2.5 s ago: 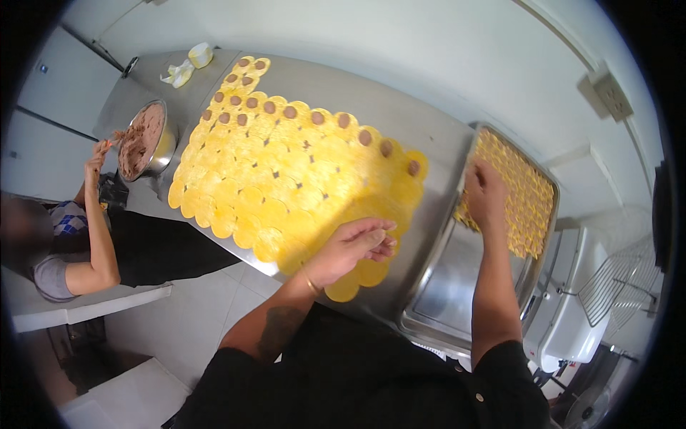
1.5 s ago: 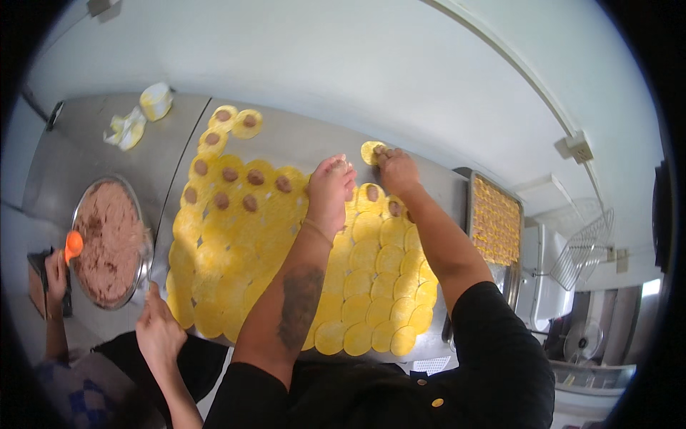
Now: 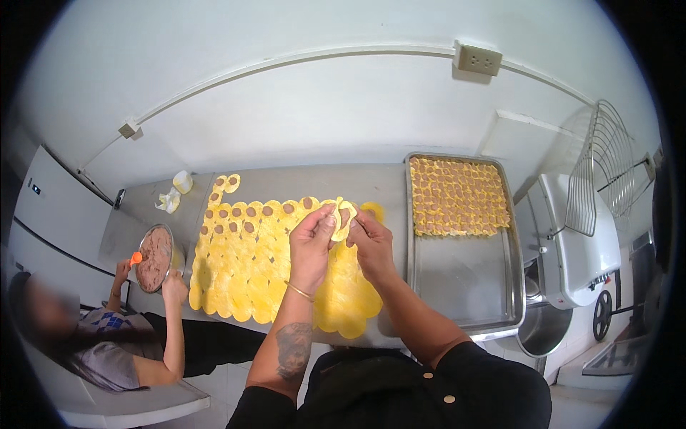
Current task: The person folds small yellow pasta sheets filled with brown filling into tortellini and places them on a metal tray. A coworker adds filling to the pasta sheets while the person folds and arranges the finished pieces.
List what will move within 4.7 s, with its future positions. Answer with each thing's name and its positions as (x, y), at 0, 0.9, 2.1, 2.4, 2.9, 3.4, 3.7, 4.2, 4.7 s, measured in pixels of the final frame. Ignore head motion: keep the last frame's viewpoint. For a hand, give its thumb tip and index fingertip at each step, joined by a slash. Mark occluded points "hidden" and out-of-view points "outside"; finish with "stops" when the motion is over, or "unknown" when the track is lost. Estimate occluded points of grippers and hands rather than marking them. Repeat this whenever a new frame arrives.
yellow pasta wrapper with filling: (343, 219) (129, 394) (130, 339) (182, 337) (359, 315) (479, 268) (507, 255) (502, 230) hidden
left hand: (332, 218)/(335, 209) (250, 324)/(246, 317) (243, 303)/(254, 286) (268, 321)/(284, 310) (320, 298)/(347, 290) (432, 253)/(441, 262) (470, 242)/(469, 247) (435, 280)/(436, 283) (388, 277)/(395, 276)
right hand: (353, 221)/(345, 210) (275, 316)/(269, 304) (232, 305)/(235, 277) (265, 313)/(274, 290) (335, 307)/(342, 293) (449, 293)/(464, 268) (481, 272)/(486, 262) (491, 239)/(496, 234) (492, 242)/(506, 235)

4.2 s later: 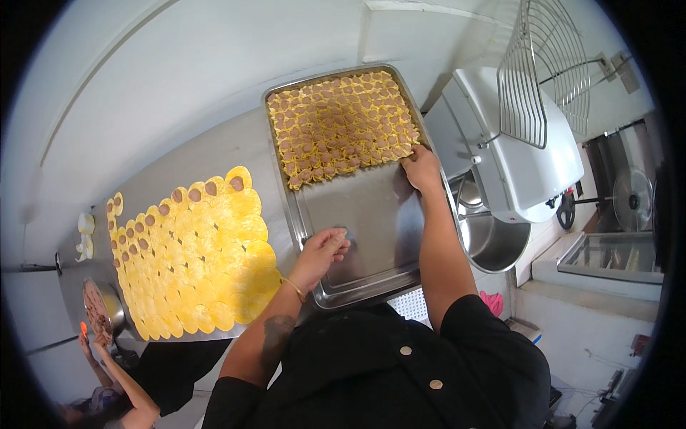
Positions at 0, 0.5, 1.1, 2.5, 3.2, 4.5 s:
yellow pasta wrapper with filling: (118, 203) (118, 203) (118, 203) (143, 176) (133, 244) (139, 384)
left hand: (340, 233)/(346, 233) (274, 255)/(287, 248) (129, 276)/(135, 268) (137, 179)/(139, 169) (117, 257)/(118, 243) (137, 394)/(131, 391)
right hand: (405, 159)/(412, 149) (408, 162)/(425, 150) (137, 200)/(134, 200) (155, 182)/(157, 176) (130, 244)/(126, 230) (147, 394)/(141, 390)

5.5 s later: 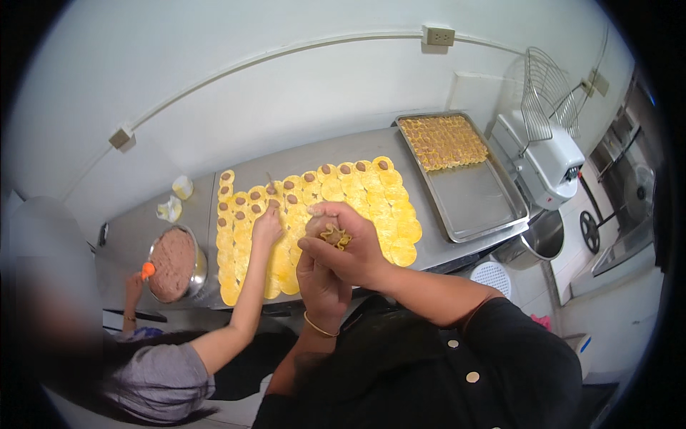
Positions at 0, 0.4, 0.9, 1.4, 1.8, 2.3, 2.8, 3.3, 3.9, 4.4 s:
yellow pasta wrapper with filling: (334, 236) (340, 257) (360, 262) (413, 234) (479, 193) (487, 156) (483, 159) (484, 157) hidden hidden
yellow pasta wrapper with filling: (383, 165) (383, 165) (383, 165) (383, 165) (383, 165) (383, 165) (383, 165) (383, 165) (383, 165) (389, 150)
left hand: (322, 248)/(323, 224) (335, 262)/(337, 235) (328, 269)/(348, 252) (363, 232)/(385, 228) (456, 184)/(459, 191) (489, 179)/(484, 176) (487, 176)/(480, 174) (464, 192)/(462, 195) (394, 207)/(395, 208) (382, 171)/(385, 172)
right hand: (306, 253)/(312, 210) (318, 265)/(323, 230) (340, 268)/(344, 246) (406, 244)/(397, 219) (475, 209)/(469, 200) (486, 162)/(487, 156) (489, 162)/(488, 151) (478, 173)/(478, 170) (399, 160)/(387, 158) (401, 162)/(400, 161)

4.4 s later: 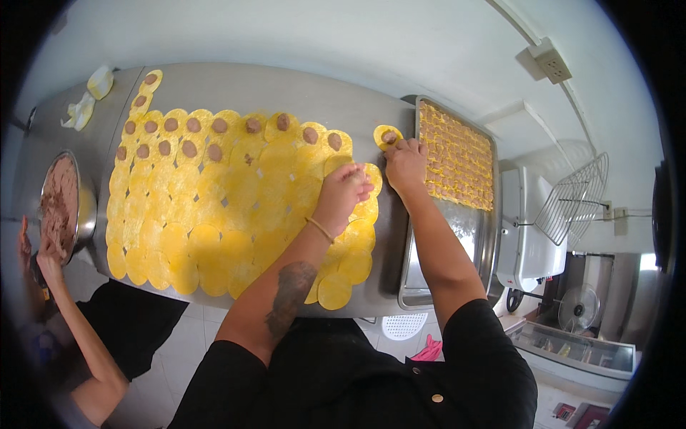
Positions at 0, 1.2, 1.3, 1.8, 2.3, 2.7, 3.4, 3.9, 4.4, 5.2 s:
yellow pasta wrapper with filling: (388, 137) (395, 135) (395, 141) (367, 198) (396, 277) (411, 364) outside outside (340, 412) (424, 301)
left hand: (362, 170)/(366, 169) (377, 150)/(387, 129) (378, 154)/(387, 131) (344, 206)/(345, 178) (374, 283)/(370, 265) (366, 348)/(369, 329) (267, 428)/(267, 428) (263, 422)/(257, 422) (309, 382)/(325, 361) (386, 297)/(398, 272)
right hand: (392, 156)/(390, 151) (405, 156)/(404, 149) (399, 166)/(395, 159) (374, 200)/(357, 188) (395, 262)/(377, 241) (412, 343)/(409, 326) (306, 420)/(309, 411) (294, 422)/(308, 426) (290, 392)/(325, 356) (408, 306)/(423, 286)

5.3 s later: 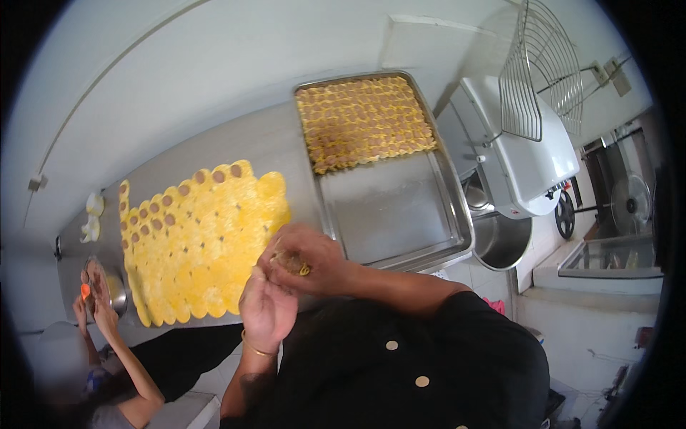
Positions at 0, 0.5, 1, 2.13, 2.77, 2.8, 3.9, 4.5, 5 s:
yellow pasta wrapper with filling: (294, 264) (331, 249) (335, 211) hidden hidden hidden (325, 178) stops
yellow pasta wrapper with filling: (238, 171) (238, 171) (238, 171) (238, 171) (252, 147) (250, 146) (206, 210) (157, 309) (141, 344)
left hand: (248, 267)/(273, 243) (268, 229)/(314, 219) (292, 189)/(307, 188) (226, 245)/(233, 237) (259, 169)/(262, 163) (261, 166)/(264, 160) (199, 224)/(199, 214) (177, 303)/(167, 292) (158, 327)/(151, 321)
right hand: (273, 271)/(270, 250) (313, 257)/(313, 225) (333, 220)/(333, 200) (269, 159)/(260, 157) (272, 149)/(270, 148) (272, 149)/(270, 148) (220, 194)/(212, 188) (183, 272)/(180, 272) (174, 316)/(171, 306)

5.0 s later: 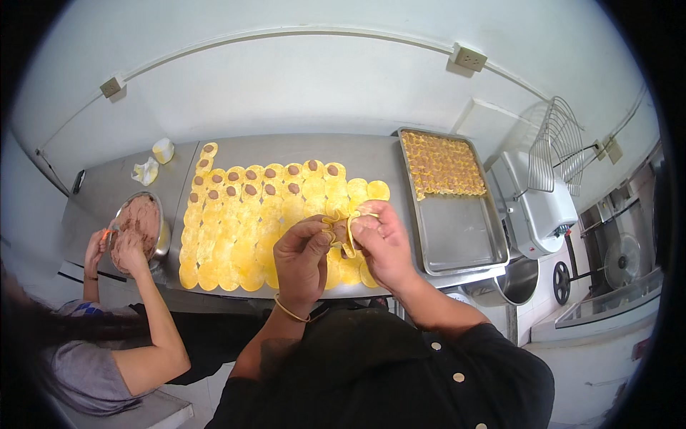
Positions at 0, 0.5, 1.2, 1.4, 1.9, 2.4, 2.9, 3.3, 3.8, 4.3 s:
yellow pasta wrapper with filling: (343, 231) (332, 235) (359, 238) (363, 240) (373, 244) (398, 242) (450, 230) (451, 207) (426, 196) hidden
left hand: (323, 240)/(323, 229) (317, 243)/(316, 233) (338, 242)/(338, 234) (338, 241)/(340, 234) (355, 247)/(359, 230) (382, 255)/(384, 248) (423, 224)/(433, 228) (431, 198)/(431, 201) (409, 201)/(411, 175) (409, 201)/(407, 173)
right hand: (357, 229)/(355, 220) (347, 239)/(350, 232) (362, 257)/(369, 245) (356, 251)/(371, 218) (345, 250)/(357, 219) (375, 250)/(381, 228) (433, 240)/(439, 221) (442, 220)/(443, 208) (419, 206)/(422, 205) (413, 209)/(414, 206)

